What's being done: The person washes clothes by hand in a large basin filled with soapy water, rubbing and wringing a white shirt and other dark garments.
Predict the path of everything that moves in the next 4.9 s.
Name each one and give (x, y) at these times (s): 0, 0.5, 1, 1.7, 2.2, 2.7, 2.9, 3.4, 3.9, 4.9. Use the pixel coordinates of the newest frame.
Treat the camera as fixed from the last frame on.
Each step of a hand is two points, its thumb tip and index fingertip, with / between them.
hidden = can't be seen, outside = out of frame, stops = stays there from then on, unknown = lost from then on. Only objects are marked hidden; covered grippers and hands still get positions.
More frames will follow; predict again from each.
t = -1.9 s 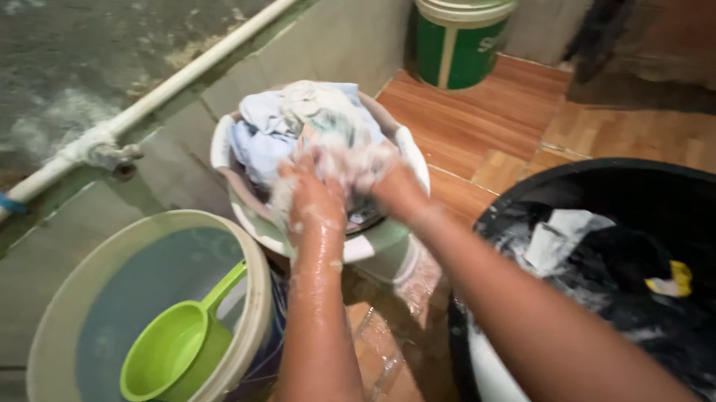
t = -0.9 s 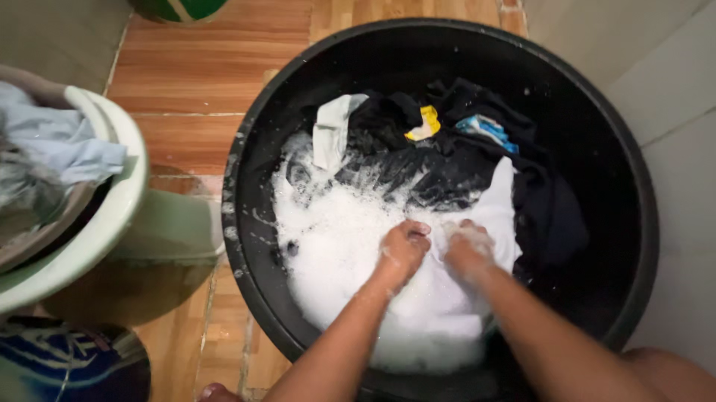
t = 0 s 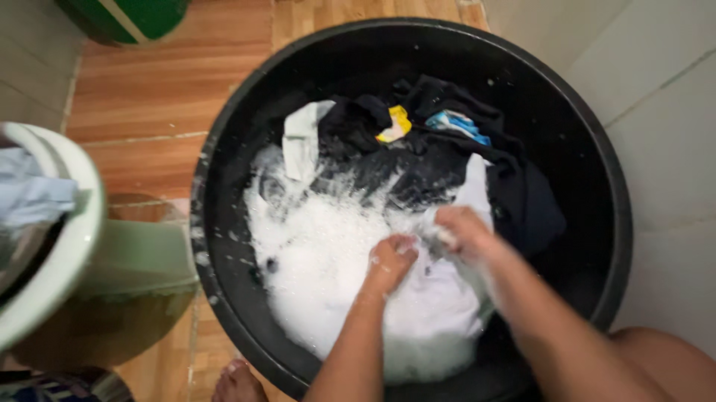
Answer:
small white cloth: (427, 232) (404, 214) (381, 214) (421, 201) (382, 214) (391, 224) (419, 211) (414, 229) (374, 223) (362, 229)
thin cream soap bar: (444, 234) (470, 191) hidden hidden hidden hidden hidden hidden hidden (443, 233)
left hand: (415, 251)/(412, 238) (373, 219)/(378, 215) (362, 203)/(367, 200) (431, 192)/(427, 174) (376, 199)/(379, 209) (401, 210)/(411, 204) (423, 190)/(419, 187) (396, 200)/(391, 210) (344, 194)/(350, 177) (353, 204)/(364, 201)
right hand: (435, 219)/(431, 227) (457, 161)/(449, 172) (365, 227)/(357, 219) (434, 195)/(419, 201) (387, 224)/(387, 216) (393, 209)/(390, 204) (424, 198)/(410, 195) (431, 215)/(430, 218) (391, 218)/(387, 191) (379, 271)/(372, 232)

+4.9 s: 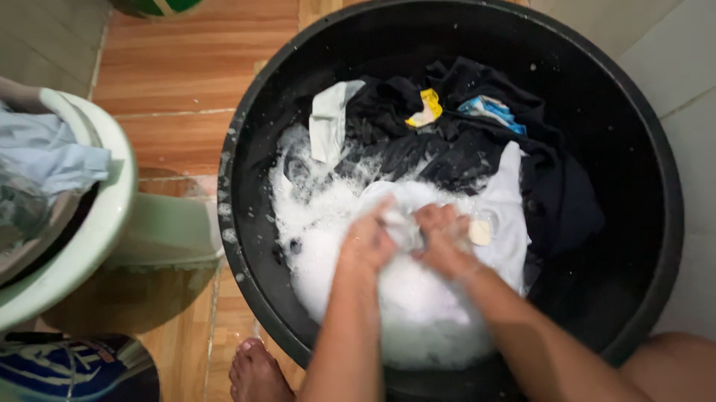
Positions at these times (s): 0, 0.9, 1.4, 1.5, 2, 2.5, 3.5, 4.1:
small white cloth: (396, 218) (426, 228) (406, 198) (397, 210) (420, 224) (423, 210) (391, 211) (411, 208)
left hand: (390, 191)/(401, 189) (417, 193)/(422, 198) (382, 175)/(392, 170) (395, 186)/(405, 182) (414, 198)/(420, 196) (395, 221)/(395, 190) (400, 191)/(410, 186) (392, 183)/(406, 186)
right hand: (409, 262)/(405, 222) (431, 209)/(437, 210) (419, 212)/(416, 178) (388, 221)/(387, 189) (421, 206)/(423, 206) (434, 188)/(425, 188) (374, 216)/(381, 198) (437, 191)/(450, 191)

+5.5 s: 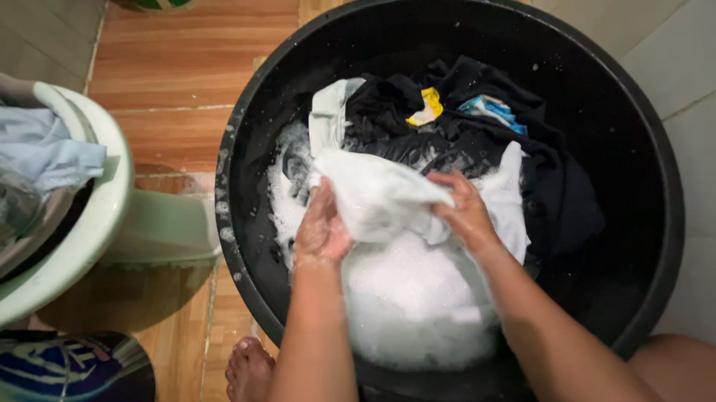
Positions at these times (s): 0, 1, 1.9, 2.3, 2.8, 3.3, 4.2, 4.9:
small white cloth: (380, 199) (391, 197) (391, 239) (386, 215) (376, 229) (416, 217) (395, 213) (399, 208)
left hand: (344, 184)/(361, 172) (395, 205)/(403, 200) (408, 212)/(419, 202) (367, 193)/(381, 187) (392, 199)/(401, 190) (379, 196)/(388, 183) (408, 205)/(411, 186) (342, 169)/(357, 157)
right hand: (427, 207)/(435, 171) (421, 237)/(426, 194) (396, 239)/(397, 224) (420, 251)/(416, 206) (360, 226)/(363, 223) (436, 197)/(450, 193) (392, 201)/(395, 203) (418, 224)/(429, 187)

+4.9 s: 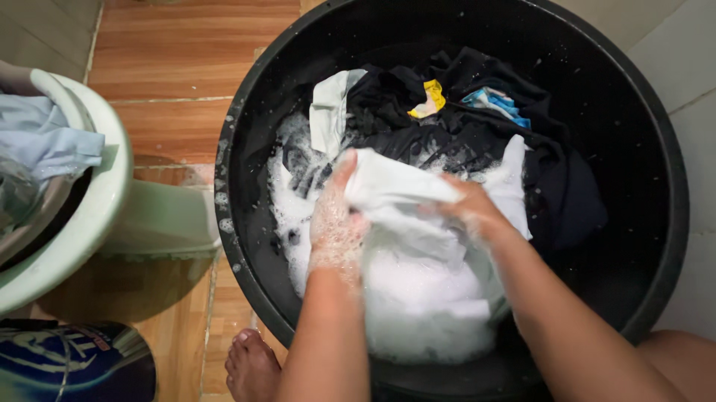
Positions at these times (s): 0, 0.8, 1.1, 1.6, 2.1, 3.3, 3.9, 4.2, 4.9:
small white cloth: (403, 201) (432, 211) (415, 207) (382, 210) (424, 215) (396, 212) (390, 201) (392, 201) (446, 209)
left hand: (346, 160)/(361, 148) (435, 181)/(426, 180) (415, 171)/(417, 171) (385, 178)/(401, 176) (424, 191)/(421, 192) (405, 173)/(414, 172) (352, 147)/(359, 141) (385, 176)/(393, 172) (437, 200)/(436, 198)
right hand: (422, 217)/(434, 180) (437, 159)/(458, 164) (428, 205)/(426, 209) (368, 208)/(373, 193) (439, 181)/(445, 179) (390, 193)/(404, 183) (415, 226)/(424, 207) (366, 204)/(372, 190) (459, 162)/(473, 161)

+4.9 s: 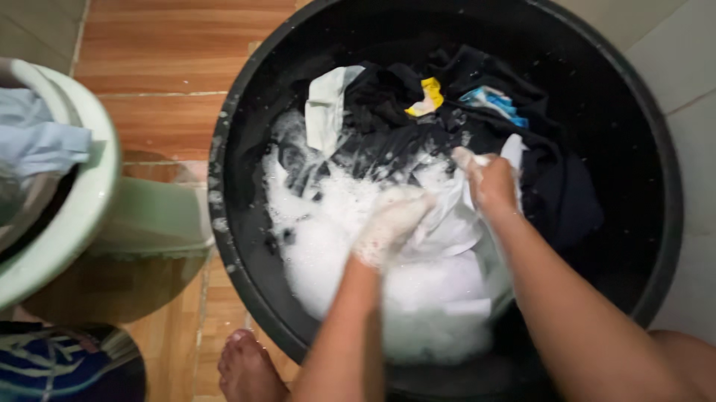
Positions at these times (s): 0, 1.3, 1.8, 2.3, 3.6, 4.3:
small white cloth: (445, 212) (416, 212) (367, 186) (373, 207) (387, 230) (315, 170)
left hand: (436, 203)/(436, 201) (405, 172)/(409, 176) (293, 143)/(322, 136) (388, 166)/(398, 171) (381, 190)/(370, 185) (310, 132)/(347, 131)
right hand: (459, 164)/(472, 164) (411, 174)/(427, 175) (394, 212)/(402, 179) (374, 213)/(380, 194) (370, 230)/(375, 229) (257, 181)/(285, 160)

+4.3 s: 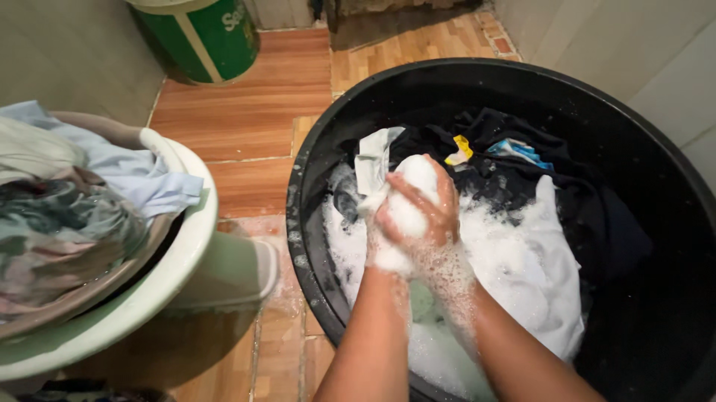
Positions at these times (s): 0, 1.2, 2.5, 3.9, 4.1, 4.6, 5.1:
small white cloth: (412, 195) outside hidden hidden hidden hidden hidden
white shirt: (537, 274) hidden (545, 270) (496, 235) (493, 250) (481, 236) (512, 191)
left hand: (403, 169)/(427, 169) (1, 190)/outside (455, 299)/(464, 285) (470, 250)/(457, 217) (466, 262)/(458, 234) (487, 260)/(486, 254) (509, 205)/(498, 182)
right hand: (377, 201)/(397, 185) (10, 191)/(19, 132) (500, 276)/(503, 268) (497, 259)/(501, 254) (488, 277)/(491, 272) (490, 235)/(483, 230) (676, 110)/(665, 119)

